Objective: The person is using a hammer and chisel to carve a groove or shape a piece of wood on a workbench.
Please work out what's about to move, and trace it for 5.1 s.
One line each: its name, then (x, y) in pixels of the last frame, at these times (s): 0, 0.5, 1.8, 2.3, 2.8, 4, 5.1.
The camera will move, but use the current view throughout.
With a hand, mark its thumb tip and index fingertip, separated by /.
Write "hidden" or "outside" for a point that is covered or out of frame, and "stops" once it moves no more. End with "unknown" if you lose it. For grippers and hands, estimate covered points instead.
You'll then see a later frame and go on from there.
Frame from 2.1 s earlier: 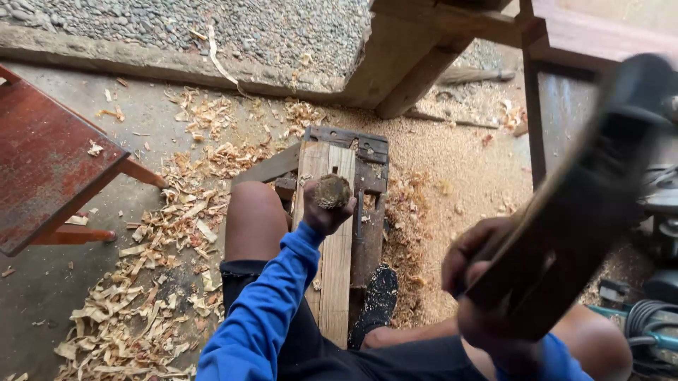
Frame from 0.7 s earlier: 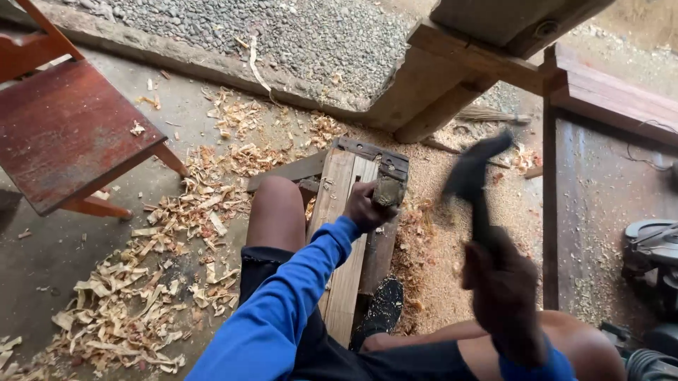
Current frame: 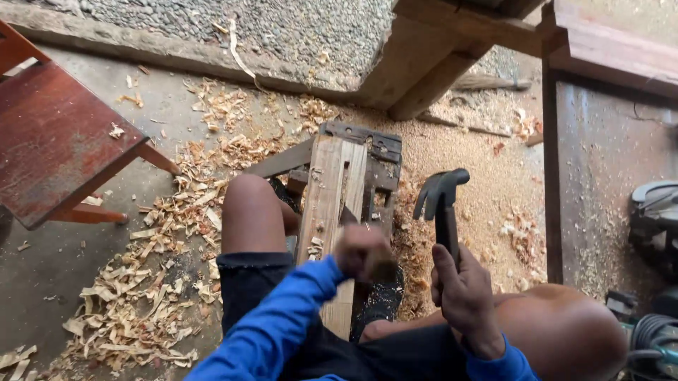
black claw hammer: (446, 220) (438, 206) (490, 245) hidden hidden (474, 260) (394, 197)
wide chisel with wooden handle: (369, 252) (355, 213) (374, 211) (374, 211) (374, 211) (354, 185) (360, 190)
light wooden plank with slot: (334, 231) (334, 231) (334, 231) (355, 230) (341, 248) stops
left hand: (384, 268)/(382, 259) (376, 214)/(370, 209) (343, 175)/(355, 158) (387, 162)/(372, 139) (364, 149)/(368, 132) (376, 191)/(370, 184) (379, 192)/(375, 181)
right hand: (436, 251)/(434, 265) (438, 240)/(435, 253) (484, 272)/(467, 280) unknown

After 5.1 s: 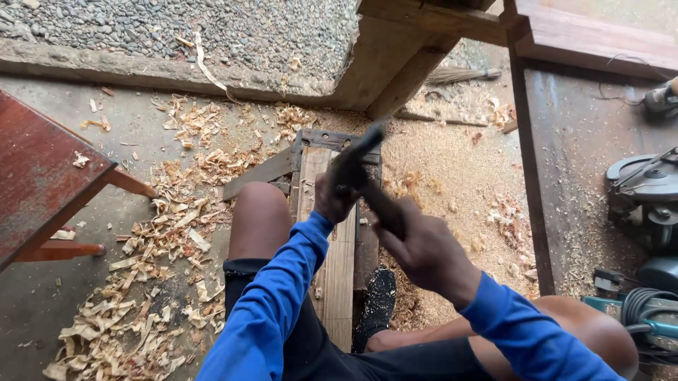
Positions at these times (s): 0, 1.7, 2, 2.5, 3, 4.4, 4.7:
black claw hammer: (376, 196) (382, 216) (445, 230) (445, 230) (439, 227) (576, 214) (451, 144)
wide chisel with wooden handle: (341, 190) (351, 202) (359, 281) (321, 171) (318, 177) (355, 167) (357, 165)
left hand: (361, 191)/(355, 179) (376, 183)/(370, 180) (379, 264)/(373, 261) (347, 164)/(340, 164) (345, 171)/(325, 164) (378, 161)/(370, 161) (380, 168)/(367, 150)
right hand: (388, 232)/(400, 214) (385, 245)/(402, 239) (434, 255)/(436, 265) (442, 254)/(432, 265) (435, 252)/(426, 262) (417, 209)/(424, 208) (436, 193)/(436, 192)

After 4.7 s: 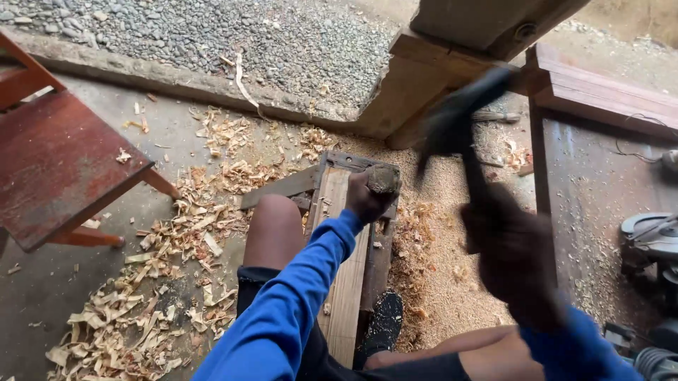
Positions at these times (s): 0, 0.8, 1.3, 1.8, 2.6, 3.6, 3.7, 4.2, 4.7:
black claw hammer: (474, 169) (401, 202) (475, 256) (473, 259) (460, 256) (394, 183) (394, 187) (410, 179) (404, 192)
wide chisel with wooden handle: (378, 184) (373, 191) (369, 252) (341, 178) (344, 180) (364, 182) (362, 191) (363, 179) (363, 182)
left hand: (400, 189)/(389, 172) (396, 188)/(388, 178) (388, 251)/(375, 251) (369, 170)/(356, 176) (371, 177)/(359, 172) (385, 179)/(377, 177) (382, 182)/(375, 177) (387, 179)/(375, 171) (386, 171)/(381, 164)
right hand: (458, 213)/(456, 213) (428, 240)/(436, 242) (470, 278)/(457, 290) (472, 283)/(458, 296) (459, 280)/(447, 291) (420, 218)/(426, 217) (403, 211)/(415, 213) (416, 206)/(424, 213) (409, 215)/(424, 229)

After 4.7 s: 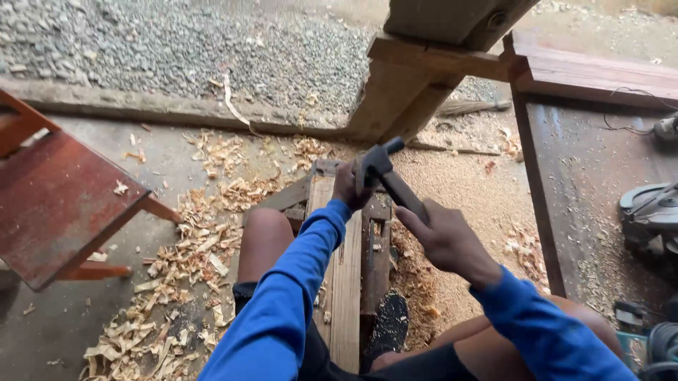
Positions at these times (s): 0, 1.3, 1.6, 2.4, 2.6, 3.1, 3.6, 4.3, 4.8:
black claw hammer: (396, 188) (577, 239) (612, 218) (602, 256) (617, 234) (573, 259) (576, 285) (667, 320) outside
wide chisel with wooden handle: (358, 182) (344, 178) (348, 178) (364, 182) (364, 179) (367, 191) (400, 170) (558, 247) (602, 242)
narrow chisel with wooden handle: hidden (397, 260) (397, 260) (397, 260) (397, 260) (397, 260) hidden hidden (401, 292)
left hand: (380, 170)/(374, 162) (352, 190)/(342, 172) (357, 189)/(349, 169) (376, 195)/(364, 178) (365, 191)/(364, 174) (368, 202)/(378, 175) (410, 176)/(413, 156) (559, 280)/(569, 279) (387, 302)/(409, 291)
right hand: (402, 211)/(420, 223) (593, 270)/(555, 296) (616, 235)/(582, 263) (609, 268)/(559, 299) (641, 247)/(581, 283) (638, 266)/(595, 287) (590, 316)/(546, 323) outside/(657, 338) outside/(633, 325)

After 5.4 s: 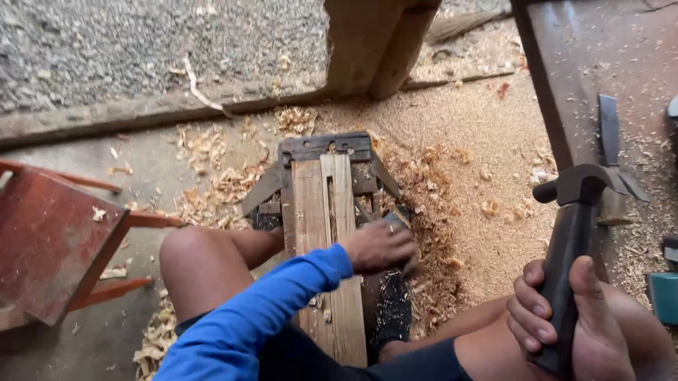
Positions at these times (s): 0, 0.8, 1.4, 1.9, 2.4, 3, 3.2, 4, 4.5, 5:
black claw hammer: (569, 243) (523, 246) (509, 250) (599, 285) outside (428, 257) (431, 252) (357, 193) (365, 154) (363, 122)
narrow chisel with wooden handle: (394, 246) (323, 198) (328, 214) (344, 243) (346, 253) (340, 204) (335, 195) (331, 213) (331, 187) (336, 179)
left hand: (401, 261)/(410, 250) (362, 219)/(350, 211) (361, 236)/(356, 224) (364, 252)/(359, 240) (364, 252)/(362, 246) (369, 204)/(360, 208) (362, 200)/(359, 202) (355, 202)/(352, 202) (353, 169)/(350, 176) (353, 164)/(351, 177)
right hand: (594, 262)/(538, 281) (545, 276)/(513, 304) (526, 282)/(495, 301) (415, 308)/(425, 301) (386, 295)/(402, 279) (418, 285)/(421, 278) (421, 282)/(419, 282) (361, 217)/(380, 208) (366, 171)/(387, 180) (365, 137)/(387, 145)

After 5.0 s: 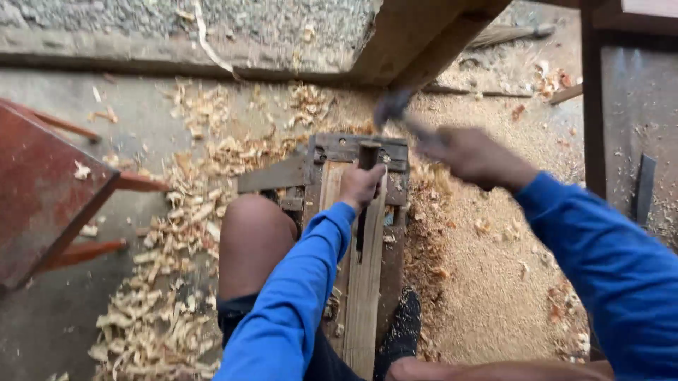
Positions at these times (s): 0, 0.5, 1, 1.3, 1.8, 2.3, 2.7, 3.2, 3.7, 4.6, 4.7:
black claw hammer: (415, 127) (423, 163) (506, 222) (491, 221) (407, 200) (405, 170) (448, 94) (402, 153) (532, 132) (606, 155) (512, 109)
narrow chisel with wooden handle: (366, 180) (385, 229) (372, 188) (376, 192) (366, 204) (368, 187) (374, 171) (371, 179) (364, 190) (390, 172) (389, 165)
left hand: (383, 165)/(377, 178) (410, 240)/(404, 237) (400, 190)/(389, 196) (401, 196)/(394, 197) (397, 193)/(391, 190) (397, 170)/(388, 177) (394, 160)/(385, 164) (391, 164)/(384, 171) (401, 194)/(381, 201) (413, 174)/(406, 168) (411, 168)/(402, 166)
right hand: (417, 145)/(434, 157) (420, 183)/(441, 194) (502, 251)/(504, 260) (483, 248)/(485, 256) (416, 222)/(427, 210) (408, 196)/(424, 185) (435, 115)/(434, 112) (402, 171)/(423, 184) (513, 159)/(524, 186) (617, 111)/(587, 140) (486, 136)/(472, 143)

